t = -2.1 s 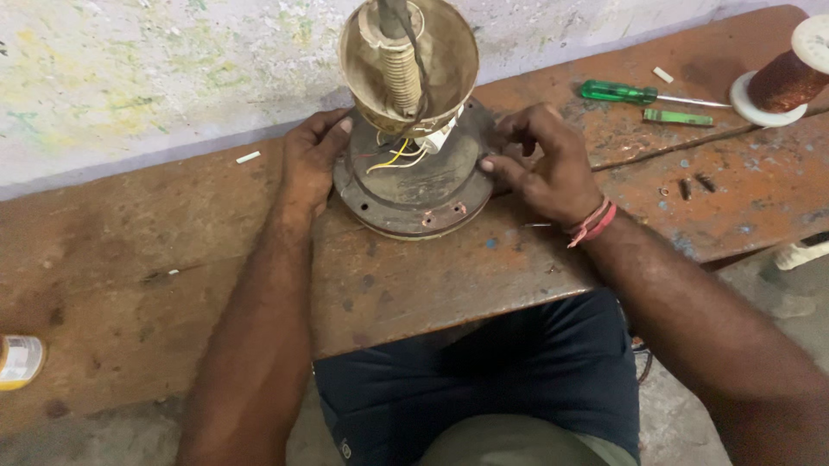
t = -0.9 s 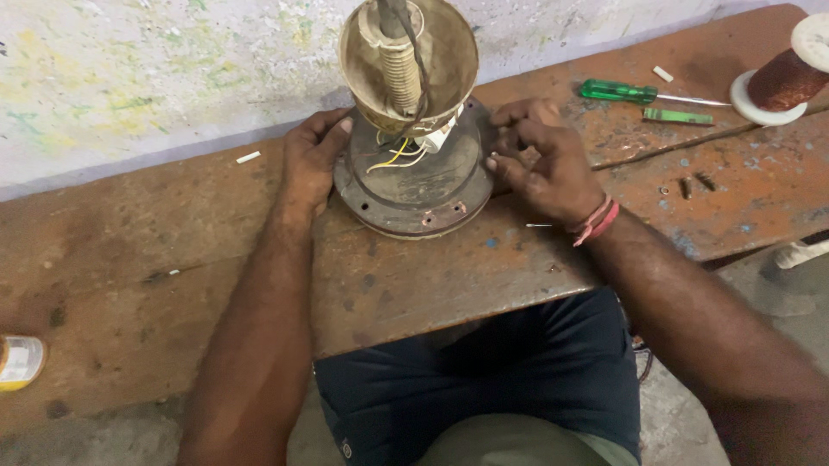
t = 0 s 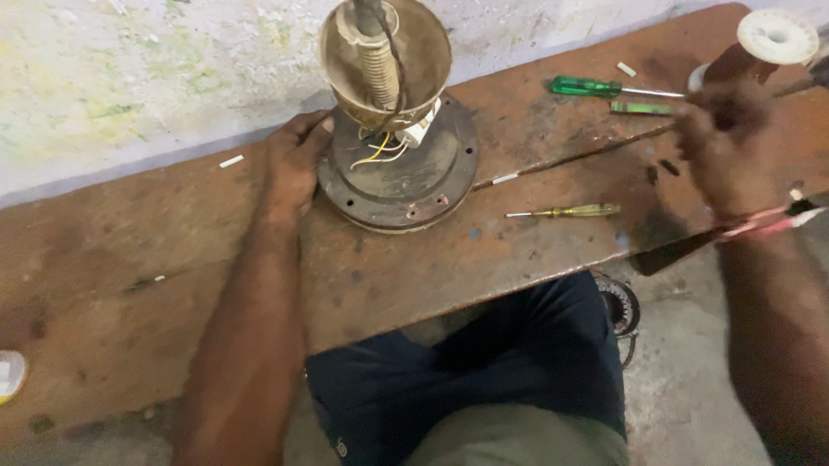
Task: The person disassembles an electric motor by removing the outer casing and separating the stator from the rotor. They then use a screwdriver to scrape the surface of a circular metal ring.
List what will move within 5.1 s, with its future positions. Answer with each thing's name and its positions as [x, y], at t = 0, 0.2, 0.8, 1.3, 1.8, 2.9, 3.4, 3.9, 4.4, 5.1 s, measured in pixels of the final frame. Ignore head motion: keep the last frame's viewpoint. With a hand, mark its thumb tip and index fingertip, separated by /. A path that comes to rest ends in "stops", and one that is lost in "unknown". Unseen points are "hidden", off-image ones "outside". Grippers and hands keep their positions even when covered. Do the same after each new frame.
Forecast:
small yellow tester screwdriver: [570, 211] [570, 211] [570, 211] [570, 211] [570, 211] [570, 211] [570, 211] [570, 211] [552, 217] [483, 197]
left hand: [329, 125]/[334, 117] [328, 124]/[333, 116] [311, 108]/[299, 85] [387, 144]/[363, 68] [393, 117]/[365, 35] [382, 106]/[375, 40] [390, 115]/[352, 49] [388, 109]/[369, 71] [374, 112]/[380, 95] [390, 110]/[388, 85]
right hand: [681, 112]/[690, 104] [714, 136]/[722, 128] [706, 139]/[715, 137] [535, 191]/[544, 171] [528, 194]/[538, 179] [528, 193]/[539, 182] [543, 185]/[553, 182] [573, 171]/[581, 181] [566, 237]/[561, 211] [496, 214]/[491, 201]

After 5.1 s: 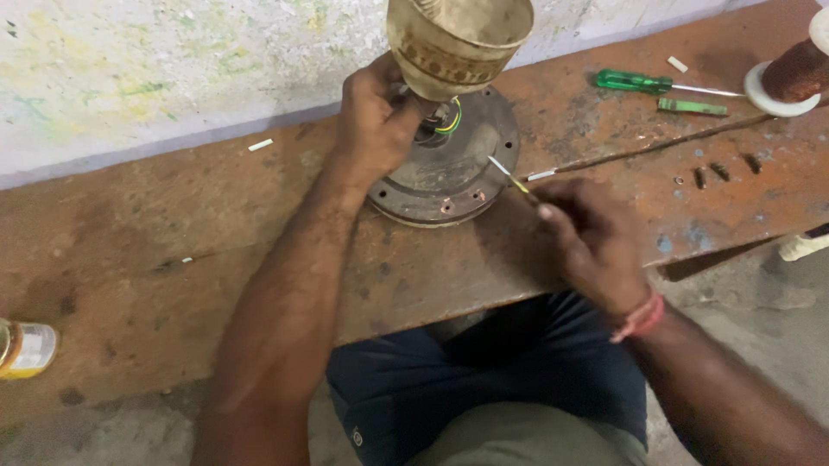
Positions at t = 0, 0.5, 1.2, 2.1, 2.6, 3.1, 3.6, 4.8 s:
fan motor body with stator, shaft and cream canopy: [440, 132] [443, 133] [436, 132] [433, 138] [429, 134] [418, 136] [428, 134] [459, 113]
red and cream round motor cover: [435, 224] [435, 224] [435, 224] [435, 224] [437, 228] [430, 227] [437, 231] [476, 207]
small yellow tester screwdriver: [526, 192] [492, 157] [495, 150] [567, 140] [594, 167] stops
left hand: [438, 94]/[437, 66] [442, 90]/[439, 71] [440, 122]/[433, 63] [410, 135]/[409, 78] [386, 221]/[353, 100] [386, 229]/[339, 99] [387, 230]/[365, 121] [373, 150]/[398, 177]
right hand: [545, 212]/[540, 197] [509, 169]/[508, 160] [513, 169]/[518, 158] [578, 171]/[567, 153] [510, 207]/[518, 98] [490, 212]/[500, 90] [497, 214]/[494, 97] [587, 119]/[530, 152]

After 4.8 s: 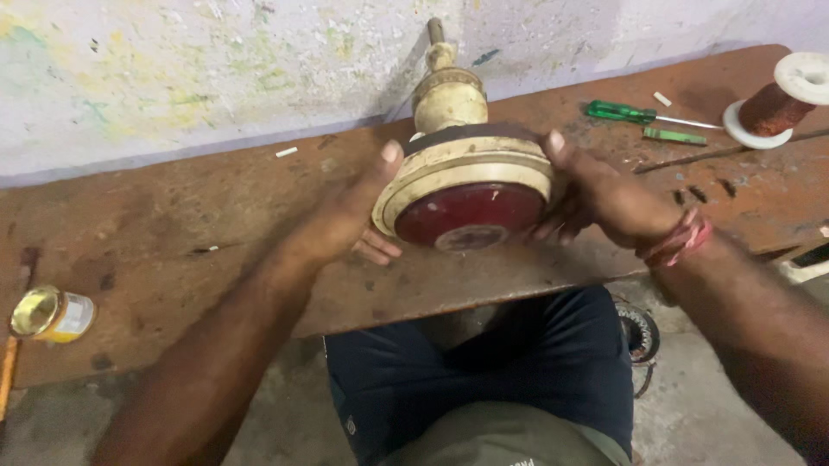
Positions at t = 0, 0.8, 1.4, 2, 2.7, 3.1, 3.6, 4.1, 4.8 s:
fan motor body with stator, shaft and cream canopy: [456, 127] [484, 101] [508, 97] [502, 98] [502, 99] [499, 103] [503, 101] [502, 101] [533, 114]
red and cream round motor cover: [466, 205] [475, 183] [463, 171] [442, 163] [440, 159] [433, 160] [437, 157] [433, 157] [454, 167]
green-handled screwdriver: [637, 115] [637, 115] [637, 115] [637, 115] [637, 115] [637, 115] [615, 115] [690, 22] [618, 18]
left hand: [382, 149]/[404, 181] [394, 128]/[414, 166] [388, 129]/[400, 148] [401, 151]/[393, 151] [393, 150]/[383, 140] [383, 154]/[377, 131] [385, 151]/[378, 126] [384, 150]/[371, 120] [537, 81]/[551, 65]
right hand: [558, 133]/[518, 164] [580, 135]/[545, 189] [551, 134]/[539, 178] [467, 213]/[526, 131] [474, 232]/[521, 130] [595, 136]/[608, 124] [610, 121]/[619, 100] [683, 26]/[663, 20] [688, 8]/outside

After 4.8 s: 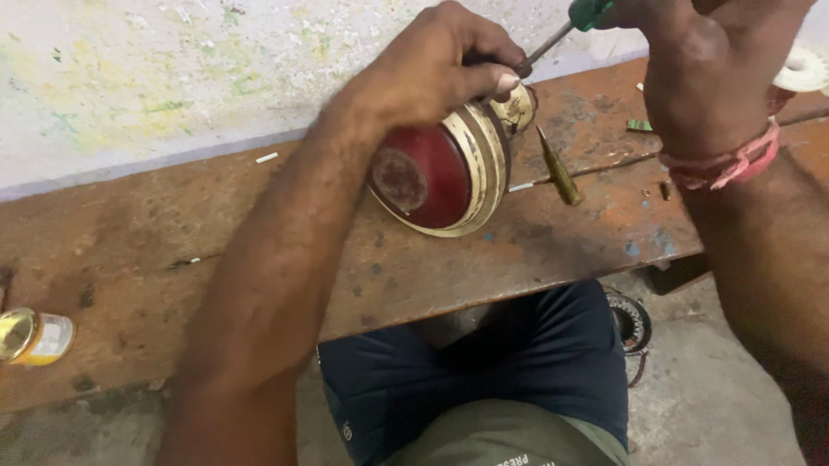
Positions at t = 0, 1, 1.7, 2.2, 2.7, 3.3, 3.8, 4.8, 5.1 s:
fan motor body with stator, shaft and cream canopy: [508, 114] [507, 117] [480, 101] stops
green-handled screwdriver: [586, 16] hidden [637, 106] [594, 171] [584, 212] [581, 236] [560, 260] [575, 268] [582, 254]
left hand: [510, 82]/[523, 64] [503, 95]/[511, 79] [408, 104]/[384, 61] [396, 105]/[376, 71] [397, 104]/[375, 69] [394, 106]/[369, 79] [356, 117]/[351, 127] [361, 126]/[355, 111] [362, 125]/[353, 132]

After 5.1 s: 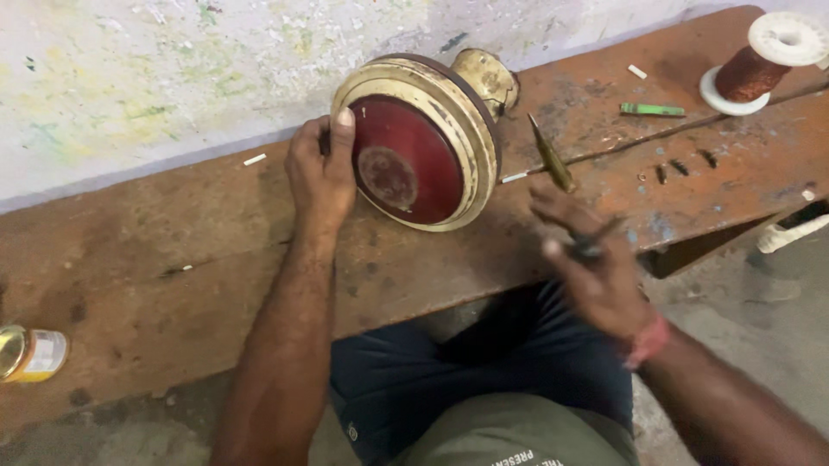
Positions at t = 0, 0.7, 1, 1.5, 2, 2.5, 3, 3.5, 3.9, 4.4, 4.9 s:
fan motor body with stator, shaft and cream canopy: [473, 88] [471, 89] [451, 99] [431, 121] [424, 132] [428, 131] [428, 132] [431, 132] [426, 133] [426, 130] [436, 133]
red and cream round motor cover: [409, 150] [406, 154] [390, 167] [365, 191] [339, 227] [318, 262] [313, 263] [315, 261] [305, 262] [298, 253] [298, 253]
green-handled screwdriver: [586, 249] [512, 247] [496, 266] [490, 272] [524, 252] [532, 246] [532, 247] [534, 248] [531, 246] [542, 233] [539, 210]
left hand: [346, 114]/[338, 123] [340, 114]/[336, 135] [319, 112]/[329, 134] [274, 143]/[306, 131] [220, 173]/[281, 177] [233, 178]/[276, 198] [251, 170]/[285, 188] [269, 175]/[297, 175] [285, 181]/[296, 176] [329, 77]/[334, 75] [366, 65]/[390, 79]
right hand: [549, 246]/[540, 224] [475, 242]/[488, 178] [466, 259]/[466, 199] [457, 268]/[448, 226] [508, 262]/[506, 181] [502, 231]/[503, 171] [498, 236]/[501, 177] [501, 234]/[502, 177] [497, 232]/[499, 179] [506, 219]/[509, 170] [503, 199]/[500, 180]

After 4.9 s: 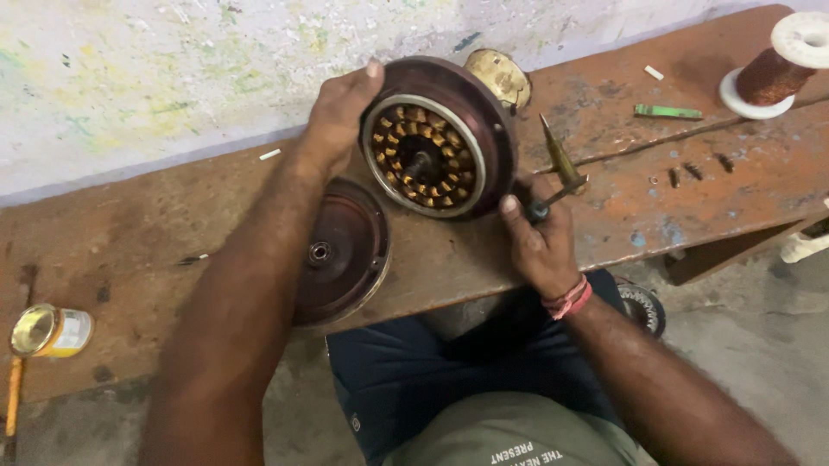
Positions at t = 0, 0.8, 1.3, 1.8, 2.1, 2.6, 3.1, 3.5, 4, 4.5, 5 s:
fan motor body with stator, shaft and cream canopy: [442, 131] [476, 151] [458, 151] [451, 144] [456, 140] [458, 140] [463, 134] [467, 135] [456, 80] [456, 80] [462, 127]
metal rotor ring: [424, 154] [472, 186] [470, 174] [470, 152] [474, 147] [471, 146] [475, 143] [474, 145] [487, 151] [516, 164] [568, 192]
green-handled screwdriver: [541, 208] [569, 209] [566, 195] [577, 191] [589, 172] [586, 124] [608, 135] stops
left hand: [375, 64]/[400, 79] [457, 133]/[445, 129] [445, 103]/[443, 94] [440, 66]/[440, 65] [453, 62]/[463, 29] [474, 78]/[469, 63] [494, 171]/[491, 44] [443, 222]/[499, 74] [465, 237]/[515, 82] [476, 227]/[521, 82] [458, 49]/[428, 0]
right hand: [506, 197]/[505, 178] [559, 183]/[539, 165] [560, 169]/[531, 142] [549, 172]/[541, 153] [557, 163]/[569, 139] [590, 141]/[590, 126] [533, 163]/[536, 144] [513, 173]/[503, 150] [526, 171]/[512, 158] [534, 151]/[535, 148] [544, 154]/[547, 146]

